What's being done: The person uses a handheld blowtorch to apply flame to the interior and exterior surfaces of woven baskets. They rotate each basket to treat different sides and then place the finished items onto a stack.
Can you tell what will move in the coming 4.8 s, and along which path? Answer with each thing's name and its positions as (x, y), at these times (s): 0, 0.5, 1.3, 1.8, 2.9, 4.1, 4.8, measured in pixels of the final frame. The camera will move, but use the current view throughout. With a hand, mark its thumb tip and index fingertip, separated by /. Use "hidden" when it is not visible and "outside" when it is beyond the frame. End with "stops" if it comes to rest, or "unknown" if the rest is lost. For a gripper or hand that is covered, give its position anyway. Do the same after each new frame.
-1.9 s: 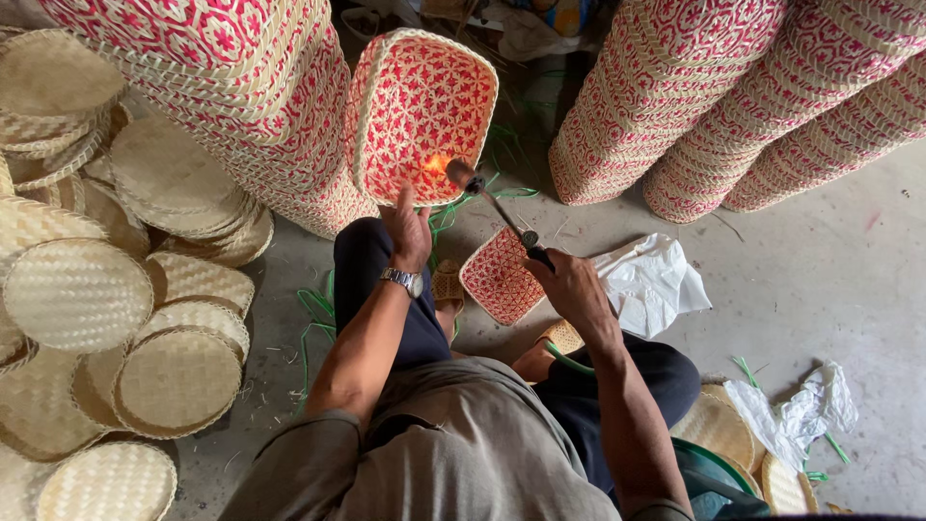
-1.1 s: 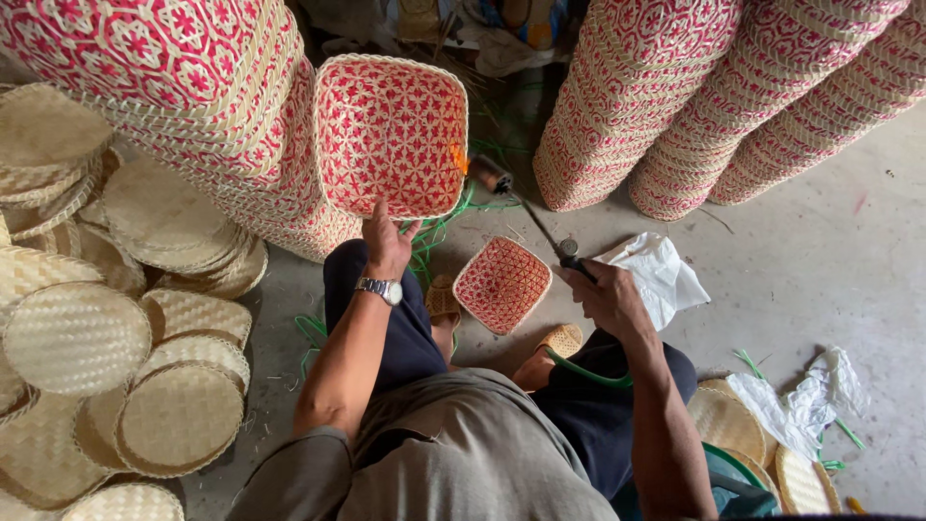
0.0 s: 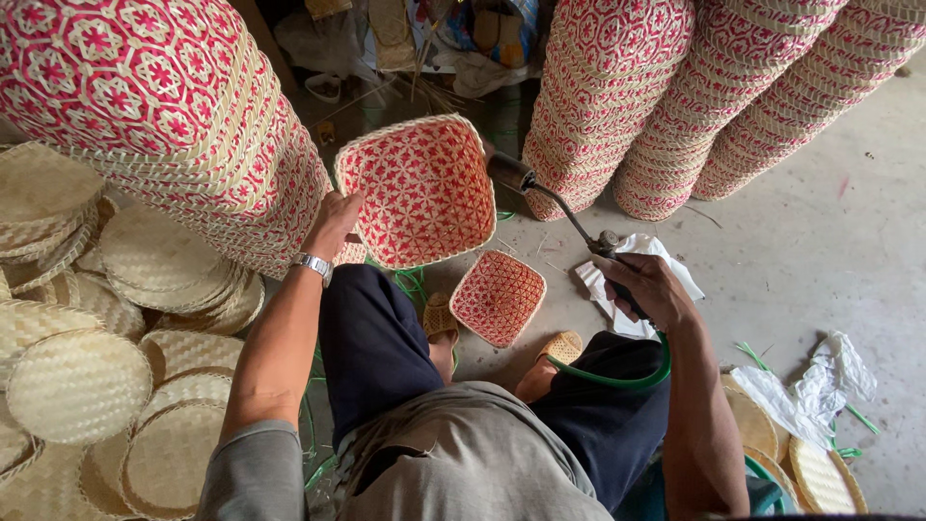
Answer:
gas blowtorch with green hose: (572, 217) (551, 205) (525, 220) (551, 164) (475, 215) (539, 231) (506, 211)
red-patterned square woven basket: (417, 191) (440, 220) (431, 206) (458, 214) (444, 180) (407, 164) (447, 201)
left hand: (362, 192)/(344, 214) (386, 183)/(370, 205) (384, 178)/(374, 196) (415, 252)/(418, 261) (389, 224)/(391, 216) (381, 231)/(360, 204) (393, 243)/(394, 216)
right hand: (598, 260)/(609, 291) (583, 253)/(591, 280) (553, 269)/(563, 299) (517, 233)/(544, 241) (492, 251)/(509, 258) (555, 276)/(567, 290) (533, 262)/(535, 259)

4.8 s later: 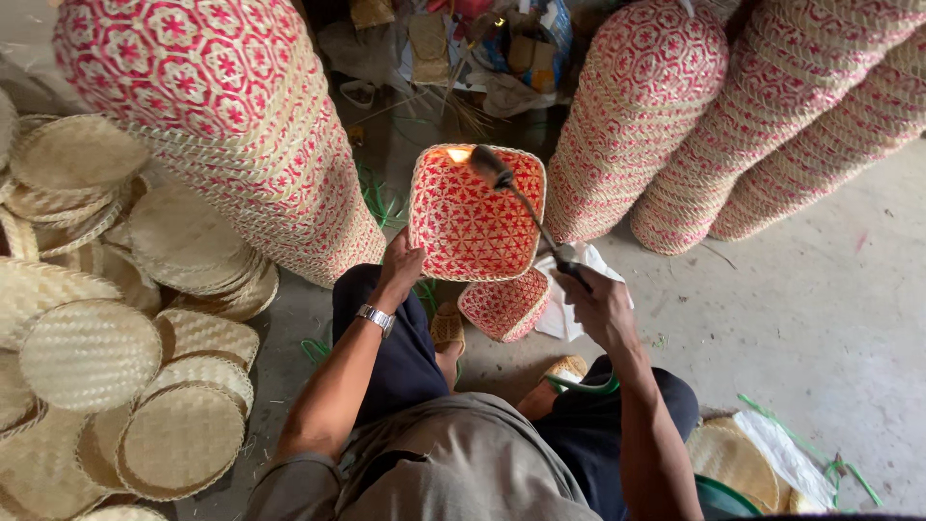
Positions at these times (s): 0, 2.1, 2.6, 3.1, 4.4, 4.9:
gas blowtorch with green hose: (540, 227) (517, 243) (517, 240) (538, 201) (534, 226) (556, 239)
red-patterned square woven basket: (477, 213) hidden hidden (184, 54) stops
right hand: (563, 279)/(563, 276) (530, 297)/(531, 314) (529, 293)/(528, 308) (546, 246)/(550, 263) (547, 274)/(543, 272) (563, 281)/(564, 291)

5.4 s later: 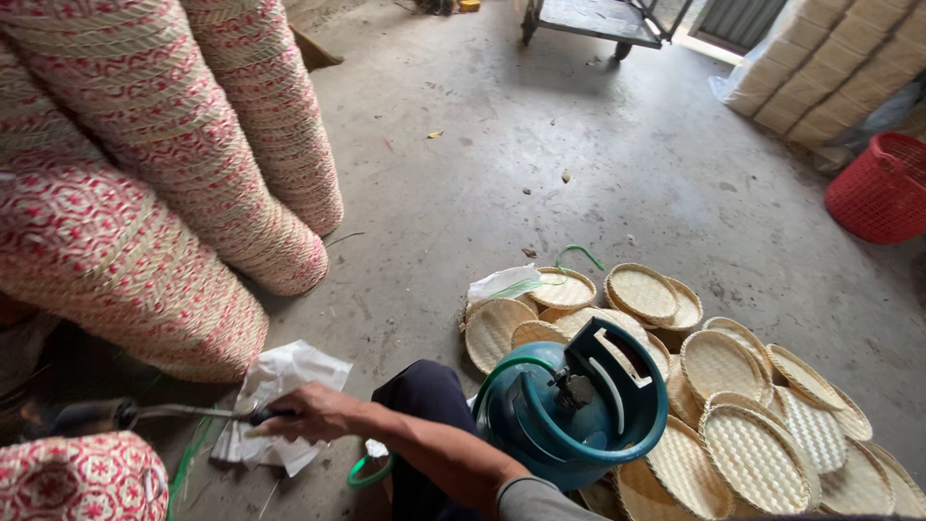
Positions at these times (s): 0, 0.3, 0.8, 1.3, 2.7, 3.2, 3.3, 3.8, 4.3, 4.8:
gas blowtorch with green hose: (200, 411) (303, 384) (206, 426) (222, 419) (232, 435) (226, 447) (216, 461) (222, 446) (226, 414) (220, 412)
red-patterned square woven basket: (84, 482) (49, 475) outside outside outside outside outside outside outside outside
left hand: (219, 393)/(217, 410) (27, 486)/(41, 507) outside outside outside outside outside outside outside outside
right hand: (267, 427)/(272, 427) (332, 365)/(314, 380) (281, 426)/(314, 432) (298, 420)/(326, 424) (302, 438)/(326, 445) (291, 454)/(319, 458) (288, 458)/(314, 462) (295, 444)/(325, 451) (295, 417)/(329, 429) (288, 410)/(319, 420)

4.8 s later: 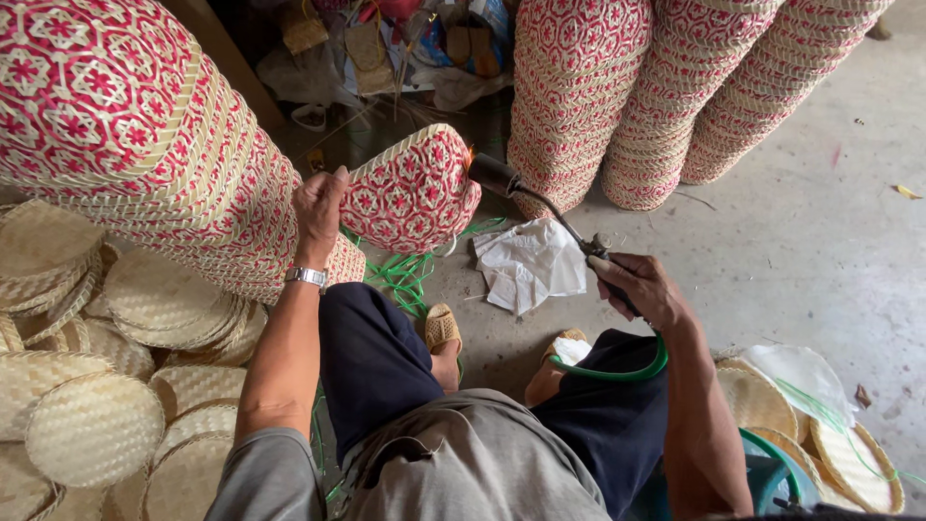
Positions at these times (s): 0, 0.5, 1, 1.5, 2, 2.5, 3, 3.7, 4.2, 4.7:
gas blowtorch with green hose: (561, 220) (553, 219) (528, 228) (556, 229) (513, 242) (537, 241) (568, 235) (547, 223) (543, 235) (562, 217)
red-patterned square woven basket: (409, 191) (414, 189) (432, 177) (423, 174) (408, 170) (406, 162) (413, 173) (431, 185) (386, 152) (400, 154)
left hand: (341, 173)/(338, 203) (358, 179)/(356, 209) (394, 206)/(403, 201) (366, 209)/(368, 207) (368, 212)/(371, 202) (352, 210)/(362, 201) (333, 195)/(342, 189) (417, 222)/(421, 203) (417, 238)/(424, 220) (421, 253)/(427, 234)
right hand: (596, 259)/(602, 288) (581, 263)/(592, 290) (562, 277)/(567, 286) (581, 273)/(593, 297) (556, 292)/(555, 301) (564, 289)/(575, 311) (600, 278)/(604, 308) (576, 276)/(578, 281) (569, 282)/(575, 287) (583, 264)/(596, 287)

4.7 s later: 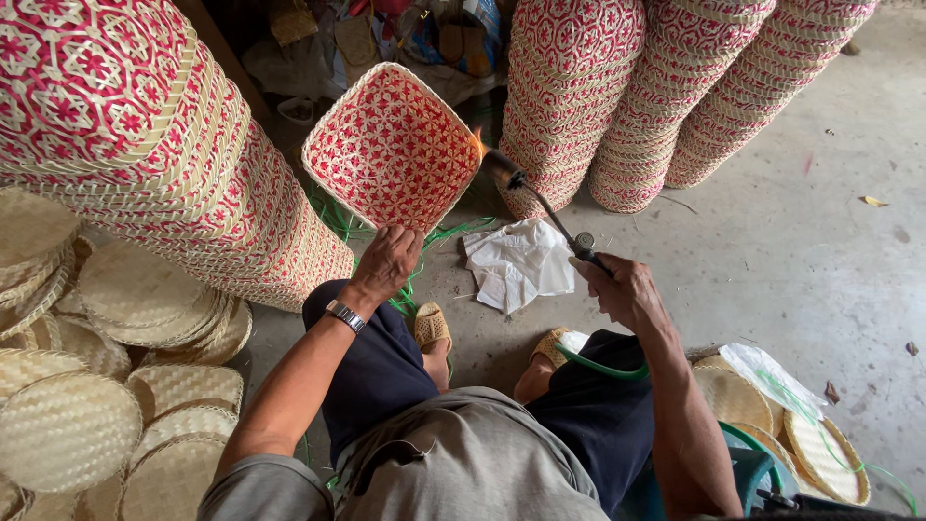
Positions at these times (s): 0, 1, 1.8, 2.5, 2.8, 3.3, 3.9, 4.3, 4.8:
gas blowtorch with green hose: (554, 217) (558, 164) (532, 186) (481, 245) (483, 245) (477, 257) (505, 243) (514, 237) (531, 244)
red-patterned square woven basket: (392, 151) (466, 200) (489, 290) (460, 206) (428, 176) (408, 168) (403, 169) (432, 183) (435, 178)
left hand: (412, 251)/(418, 232) (488, 302)/(493, 272) (458, 227)/(446, 232) (415, 240)/(412, 227) (397, 232)/(390, 217) (383, 230)/(371, 217) (387, 234)/(368, 217) (412, 241)/(398, 224) (411, 235)/(402, 223)
right hand: (575, 264)/(586, 286) (527, 236)/(554, 250) (547, 249)/(565, 244) (498, 280)/(516, 288) (505, 282)/(522, 291) (511, 290)/(526, 296) (531, 286)/(546, 295) (529, 277)/(549, 290) (548, 293)/(561, 302)

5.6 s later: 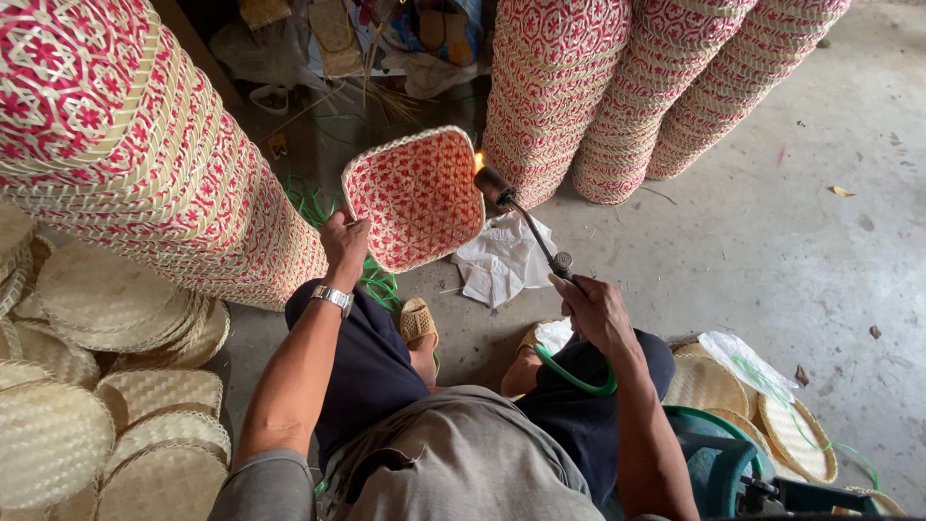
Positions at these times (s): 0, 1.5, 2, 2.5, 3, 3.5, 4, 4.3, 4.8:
gas blowtorch with green hose: (537, 234) (538, 236) (480, 247) (512, 244) (549, 256) (546, 254) (570, 256) (554, 261) (555, 240)
red-patterned square woven basket: (414, 198) (435, 220) (468, 207) (428, 185) (444, 211) (404, 182) (396, 185) (385, 165) (379, 143)
left hand: (366, 219)/(365, 210) (384, 203)/(380, 205) (400, 212)/(396, 227) (381, 218)/(360, 183) (406, 244)/(407, 229) (397, 195)/(389, 189) (320, 198)/(328, 192) (342, 199)/(350, 183) (339, 183)/(345, 169)
right hand: (557, 276)/(567, 309) (557, 279)/(566, 313) (514, 283)/(526, 295) (538, 288)/(551, 292) (577, 299)/(588, 329) (586, 304)/(592, 332) (606, 295)/(605, 325) (591, 305)/(594, 334) (584, 296)/(590, 330)

